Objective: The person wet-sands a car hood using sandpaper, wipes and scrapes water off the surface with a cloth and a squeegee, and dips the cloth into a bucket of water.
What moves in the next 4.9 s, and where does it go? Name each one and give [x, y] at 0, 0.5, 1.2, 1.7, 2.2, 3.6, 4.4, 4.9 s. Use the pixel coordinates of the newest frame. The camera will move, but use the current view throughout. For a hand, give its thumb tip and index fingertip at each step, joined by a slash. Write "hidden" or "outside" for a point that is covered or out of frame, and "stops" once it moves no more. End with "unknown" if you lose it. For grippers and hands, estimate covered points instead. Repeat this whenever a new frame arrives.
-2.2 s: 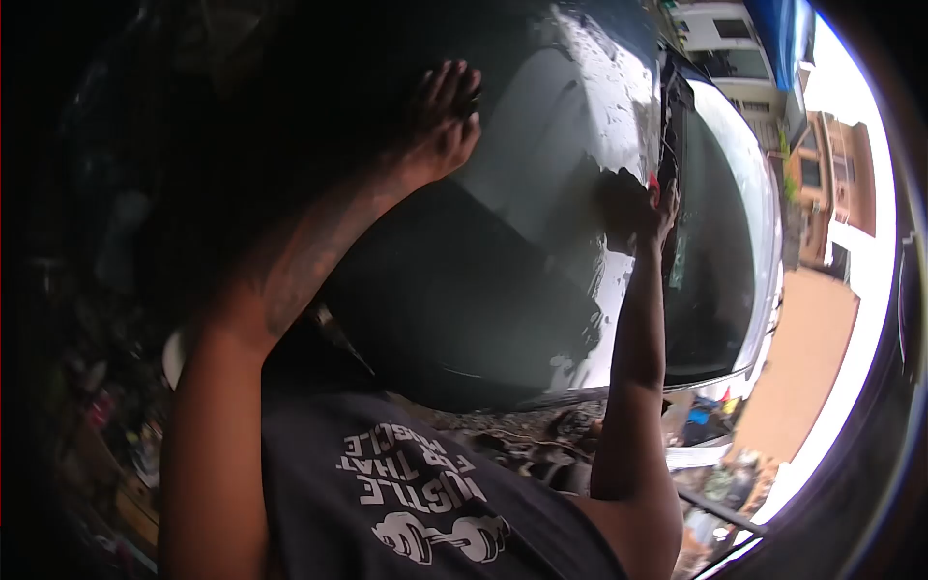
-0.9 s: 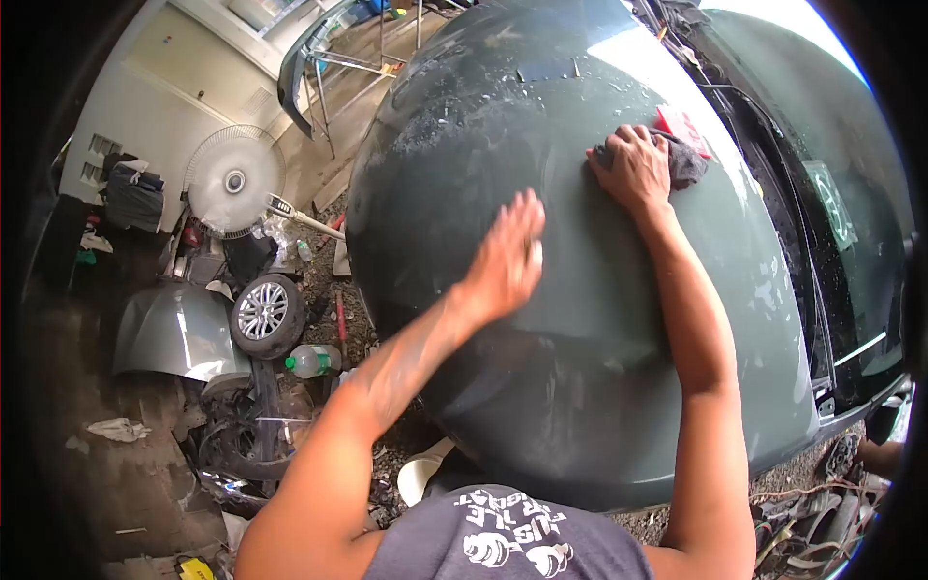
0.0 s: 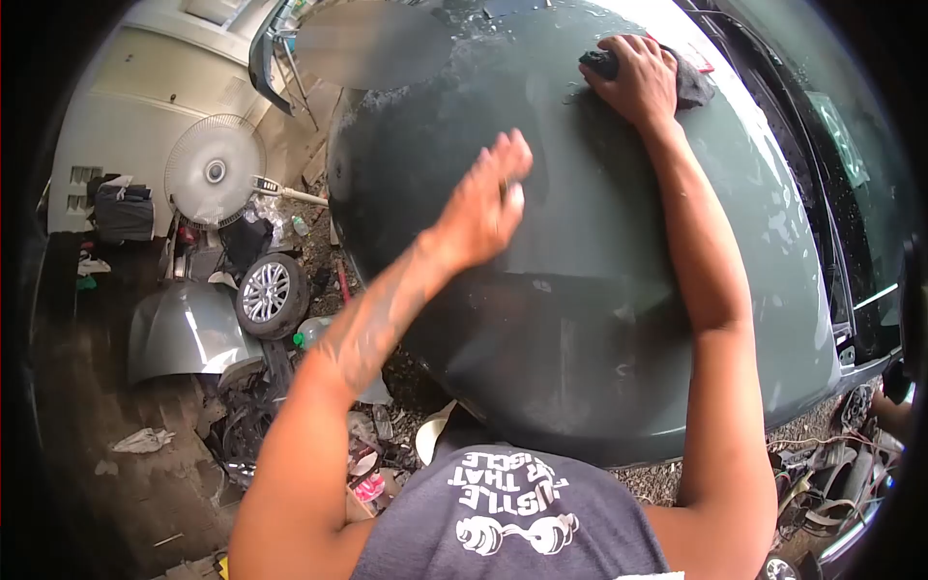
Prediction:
small dark sandpaper piece: [500, 184] [502, 90] [499, 137] [489, 103] [518, 214] [530, 167] [490, 229] [463, 167]
dark gray cloth: [655, 75] [690, 95] [672, 82] [660, 73] [655, 72] [665, 74] [613, 69] [618, 65]
left hand: [513, 189]/[523, 147] [507, 100]/[499, 71] [515, 141]/[509, 103] [504, 128]/[497, 92] [530, 212]/[542, 169] [544, 178]/[550, 136] [502, 229]/[506, 183] [479, 169]/[474, 130]
right hand: [587, 67]/[606, 43] [594, 67]/[612, 51] [585, 67]/[606, 48] [588, 63]/[607, 44] [587, 64]/[604, 46] [598, 63]/[612, 43] [551, 89]/[563, 81] [582, 73]/[592, 36]

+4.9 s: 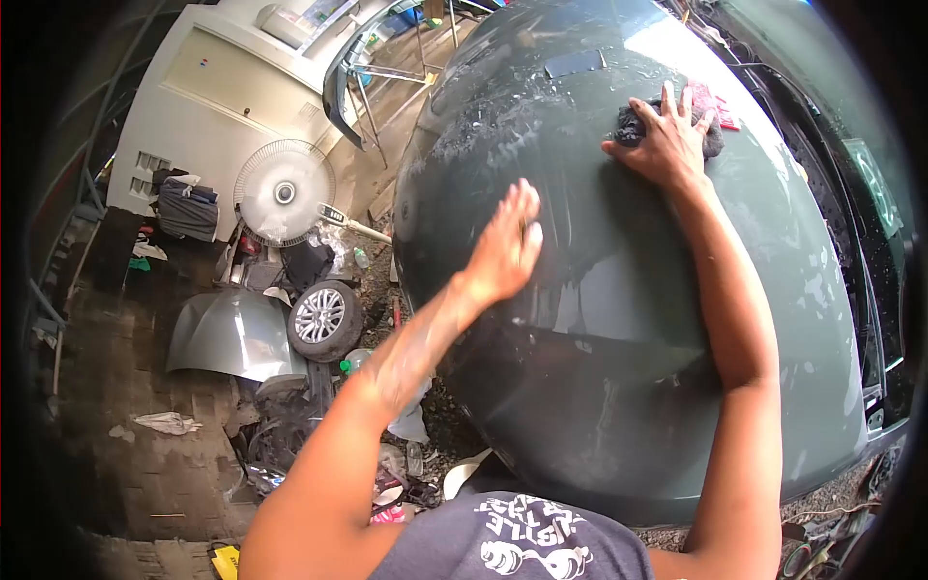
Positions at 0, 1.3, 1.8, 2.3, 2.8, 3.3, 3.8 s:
small dark sandpaper piece: [521, 226] [524, 190] [542, 266] [534, 195] [516, 156] [522, 237] [530, 211]
dark gray cloth: [667, 129] [655, 129] stops
left hand: [535, 229]/[533, 191] [538, 191]/[530, 157] [558, 290]/[557, 238] [552, 210]/[542, 166] [530, 159]/[522, 133] [533, 240]/[535, 200] [543, 216]/[554, 183]
right hand: [634, 139]/[643, 100] [621, 139]/[632, 114] stops

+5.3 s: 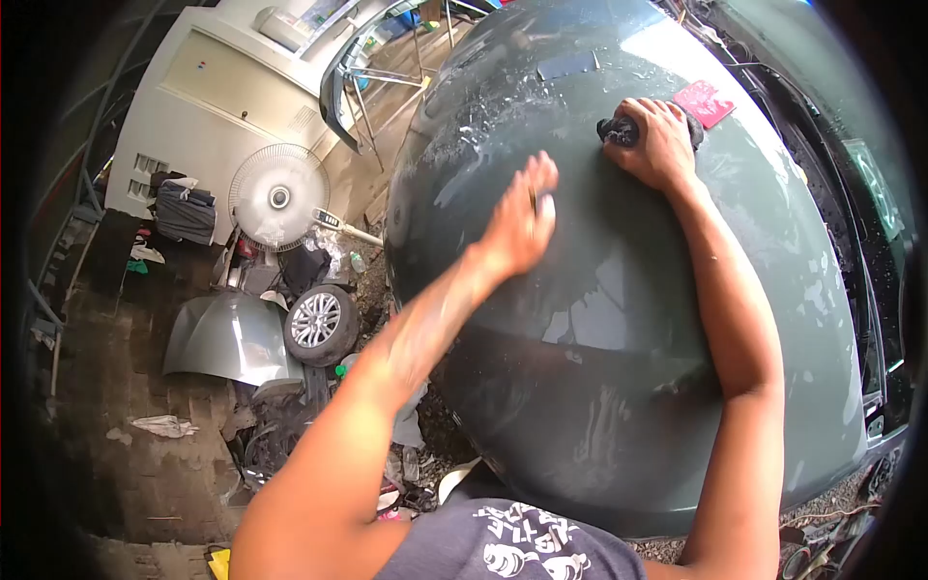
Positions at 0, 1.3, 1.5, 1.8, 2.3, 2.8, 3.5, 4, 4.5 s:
small dark sandpaper piece: [532, 197] [483, 210] [488, 267] [491, 310] [474, 242] [485, 166] [499, 164] [517, 224] [521, 271]
left hand: [549, 203]/[553, 165] [493, 213]/[494, 179] [498, 272]/[508, 231] [494, 309]/[507, 268] [483, 245]/[494, 211] [494, 177]/[495, 149] [509, 170]/[515, 143] [526, 227]/[531, 189] [526, 276]/[546, 241]

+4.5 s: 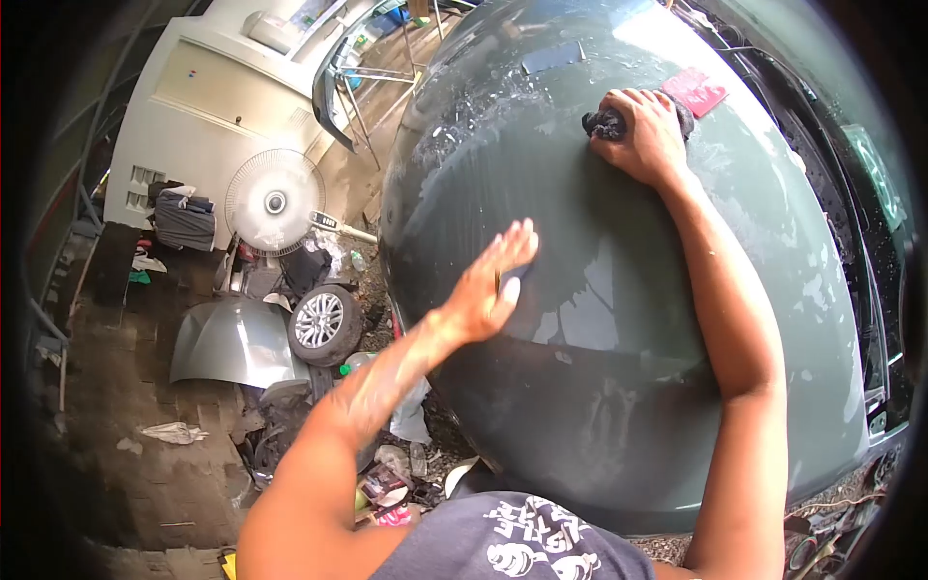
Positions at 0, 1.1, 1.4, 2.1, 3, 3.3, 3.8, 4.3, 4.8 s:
small dark sandpaper piece: [509, 273] [523, 291] [525, 214] [523, 154] [523, 280] [515, 226] [512, 280] [506, 159] [532, 219]
dark gray cloth: [632, 123] [630, 121] [630, 123] [693, 257] stops
red plastic squeegee: [693, 93] [693, 93] [693, 93] [706, 96] [681, 87] [625, 96] [573, 80] [564, 87] [564, 102]
left hand: [514, 277]/[533, 241] [527, 289]/[541, 244] [534, 219]/[539, 180] [543, 180]/[533, 144] [531, 309]/[529, 260] [521, 239]/[516, 201] [514, 310]/[517, 258] [512, 168]/[502, 140] [540, 233]/[527, 194]
right hand: [600, 138]/[609, 107] [597, 138]/[607, 105] [599, 141]/[609, 112] [720, 103]/[689, 59] [684, 98]/[689, 69] [626, 90]/[633, 85] [573, 76]/[577, 74] [562, 115]/[575, 94] [552, 90]/[572, 95]

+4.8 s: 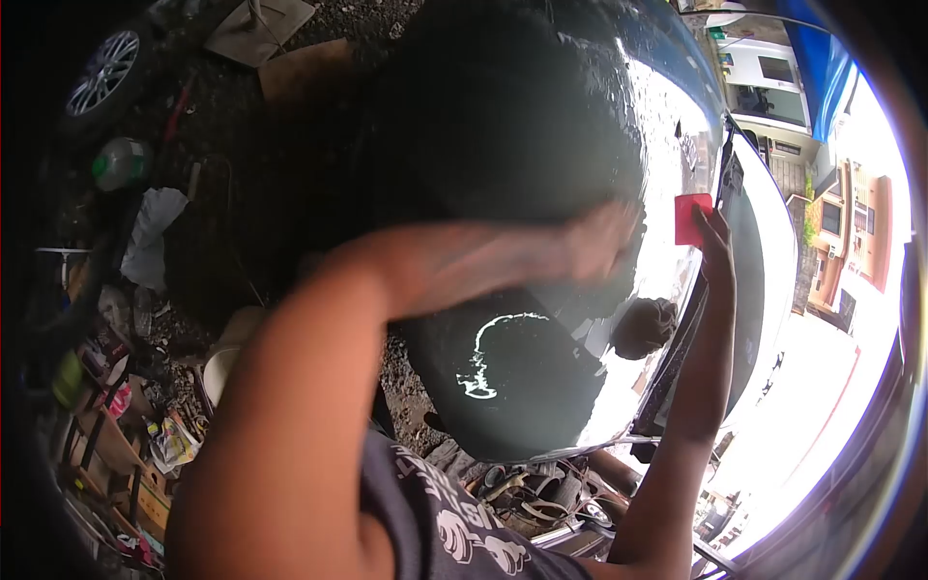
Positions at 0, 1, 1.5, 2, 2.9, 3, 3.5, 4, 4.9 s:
small dark sandpaper piece: [612, 236] [634, 159] [601, 89] [594, 91] [592, 83] [590, 81] [623, 198] [598, 255] [650, 184]
red plastic squeegee: [693, 219] [680, 268] [693, 259] [598, 251] [689, 287] [688, 286] [679, 297] [676, 309] [676, 309]
left hand: [614, 257]/[626, 221] [629, 189]/[636, 150] [598, 93]/[589, 65] [595, 105]/[599, 80] [563, 117]/[571, 97] [558, 119]/[566, 97] [617, 219]/[637, 189] [593, 268]/[621, 248] [644, 202]/[659, 177]
right hand: [699, 207]/[691, 211] [666, 279]/[682, 265] [690, 264]/[692, 247] [608, 275]/[609, 259] [681, 290]/[700, 286] [682, 287]/[700, 283] [680, 297]/[688, 291] [685, 321]/[684, 314] [684, 329]/[676, 331]

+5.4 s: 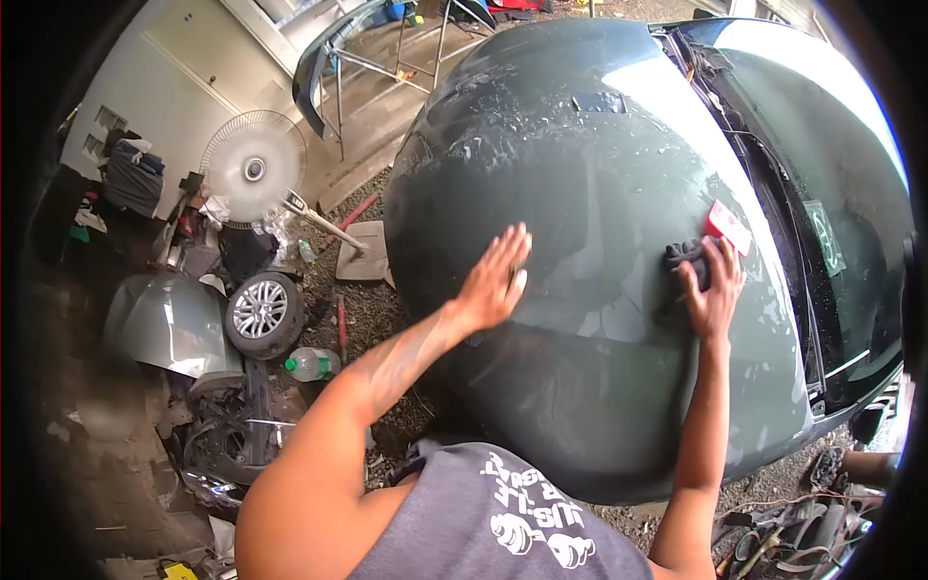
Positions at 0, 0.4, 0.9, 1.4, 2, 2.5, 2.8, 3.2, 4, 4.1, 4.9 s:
small dark sandpaper piece: [509, 267] [495, 230] [499, 257] [497, 189] [487, 264] [496, 174] [494, 225] [506, 195] [499, 189] [507, 266] [520, 274]
dark gray cloth: [693, 262] [628, 236] [668, 235] [676, 234] [669, 235] [671, 226] [702, 242] stops
red plastic squeegee: [729, 228] [729, 228] [729, 228] [729, 228] [729, 228] [729, 228] [729, 228] [729, 228] [748, 246] [744, 251] [792, 223]
left hand: [523, 274]/[527, 236] [515, 249]/[517, 213] [508, 289]/[522, 253] [513, 200]/[519, 171] [495, 271]/[514, 241] [506, 195]/[516, 168] [503, 236]/[515, 204] [521, 209]/[526, 180] [520, 216]/[524, 184] [510, 255]/[515, 220] [534, 294]/[536, 254]
right hand: [682, 267]/[711, 241] [595, 245]/[614, 225] [652, 210]/[676, 206] [667, 206]/[695, 212] [663, 205]/[692, 206] [662, 208]/[688, 205] [686, 228]/[703, 199] [724, 211]/[726, 215] [751, 246]/[756, 228] [750, 246]/[759, 221] [799, 238]/[799, 221]

